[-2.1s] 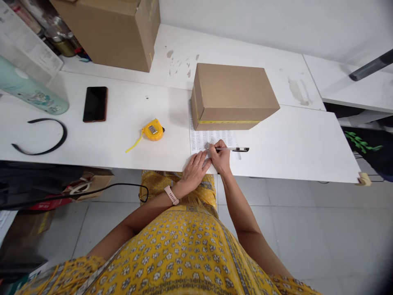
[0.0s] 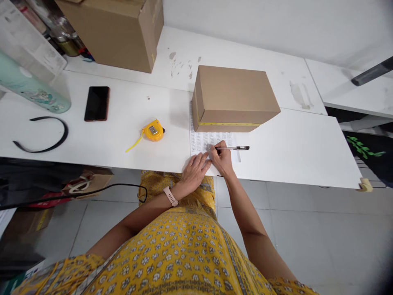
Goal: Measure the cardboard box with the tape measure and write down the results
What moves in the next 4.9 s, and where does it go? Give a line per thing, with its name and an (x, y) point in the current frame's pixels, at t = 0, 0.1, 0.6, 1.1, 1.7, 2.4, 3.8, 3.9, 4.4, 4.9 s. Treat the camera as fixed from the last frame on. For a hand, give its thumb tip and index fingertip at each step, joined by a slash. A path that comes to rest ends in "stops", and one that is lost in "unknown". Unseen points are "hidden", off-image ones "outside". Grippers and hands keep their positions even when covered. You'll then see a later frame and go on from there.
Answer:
yellow tape measure: (154, 131) (154, 131) (154, 131) (154, 131) (214, 136) (180, 77) (239, 139) (250, 134) (242, 127) (245, 130)
pen with black cap: (233, 148) (231, 148) (231, 148) (252, 154) (288, 167) stops
left hand: (202, 170)/(210, 161) (202, 170)/(209, 160) (202, 170)/(210, 160) (164, 138)/(159, 126) (220, 141)/(213, 122) (186, 62)/(181, 70) (266, 134)/(249, 136) (267, 120)/(250, 128) (270, 113)/(251, 122) (273, 117)/(253, 123)
right hand: (212, 146)/(214, 150) (211, 147)/(214, 150) (211, 147)/(215, 150) (261, 150)/(256, 145) (239, 126)/(221, 133) (288, 83)/(288, 90) (266, 46)/(255, 55) (267, 48)/(253, 54) (244, 66)/(233, 69) (238, 72)/(233, 66)

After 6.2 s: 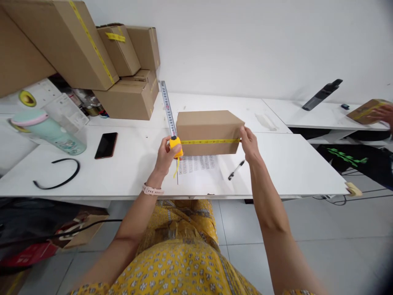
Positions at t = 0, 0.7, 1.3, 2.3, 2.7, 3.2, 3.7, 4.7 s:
small cardboard box with yellow tape stripe: (209, 133) (206, 131) (206, 132) (206, 135) (204, 151) (189, 133) stops
yellow tape measure: (176, 147) (205, 174) (192, 179) (171, 179) (161, 157) (157, 155) (176, 207) (175, 125)
left hand: (182, 145)/(175, 138) (214, 177)/(209, 166) (198, 177)/(198, 170) (174, 185)/(175, 161) (160, 153)/(161, 148) (162, 154)/(156, 147) (174, 223)/(186, 198) (180, 133)/(177, 116)
right hand: (241, 125)/(236, 126) (234, 121)/(229, 117) (220, 121)/(215, 110) (229, 125)/(231, 108) (230, 150)/(247, 134) (209, 142)/(218, 130) (244, 161)/(237, 159) (237, 166)/(242, 162)

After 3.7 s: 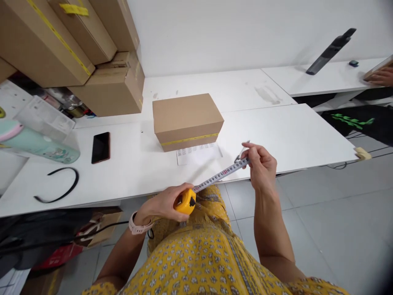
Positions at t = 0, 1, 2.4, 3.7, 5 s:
yellow tape measure: (186, 201) (170, 116) (178, 124) stops
pen with black cap: (238, 157) (244, 155) (217, 150) stops
left hand: (187, 218)/(196, 192) (177, 123)/(170, 104) (209, 184)/(204, 167) stops
right hand: (254, 145)/(245, 143) (242, 149)/(247, 144) (200, 152)/(205, 155) stops

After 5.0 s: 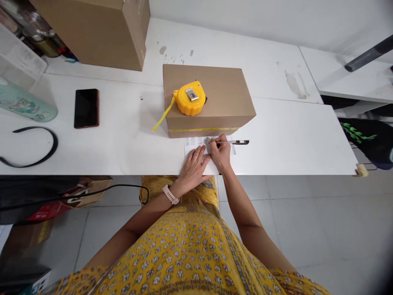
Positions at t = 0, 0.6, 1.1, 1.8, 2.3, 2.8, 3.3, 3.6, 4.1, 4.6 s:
yellow tape measure: (190, 98) (190, 98) (190, 98) (190, 98) (190, 98) (190, 98) (187, 97) (191, 101) (196, 115) (128, 89)
pen with black cap: (232, 143) (233, 143) (234, 142) (234, 143) (235, 142) (249, 157) (262, 164) stops
left hand: (211, 175)/(209, 155) (211, 175)/(209, 155) (211, 176)/(208, 155) (211, 175)/(209, 155) (211, 176)/(209, 155) (211, 176)/(209, 155) (198, 118)/(189, 95) (208, 119)/(198, 90) (212, 125)/(200, 109) (123, 76)/(129, 87)
right hand: (212, 139)/(215, 144) (212, 139)/(215, 144) (213, 140)/(216, 144) (214, 139)/(216, 144) (214, 139)/(217, 144) (238, 139)/(237, 142) (258, 150)/(256, 138) (267, 146)/(263, 137) (285, 110)/(257, 120) (254, 81)/(253, 94)

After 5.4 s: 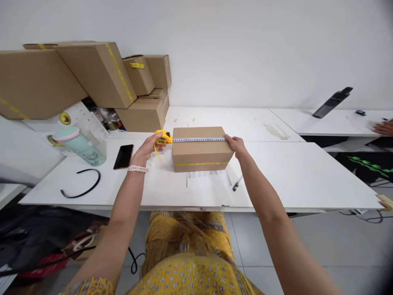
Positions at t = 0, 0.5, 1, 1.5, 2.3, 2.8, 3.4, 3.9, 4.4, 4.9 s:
yellow tape measure: (162, 138) (176, 163) (218, 170) (218, 176) (170, 150) (206, 192) (211, 197) (211, 198) (207, 198) (166, 172)
left hand: (164, 132)/(166, 137) (180, 167)/(175, 159) (227, 160)/(223, 164) (229, 170)/(222, 169) (182, 149)/(172, 143) (216, 192)/(211, 183) (221, 205)/(214, 190) (221, 206)/(214, 191) (218, 210)/(211, 192) (173, 170)/(166, 163)
right hand: (224, 136)/(230, 142) (229, 124)/(231, 132) (207, 121)/(211, 127) unknown

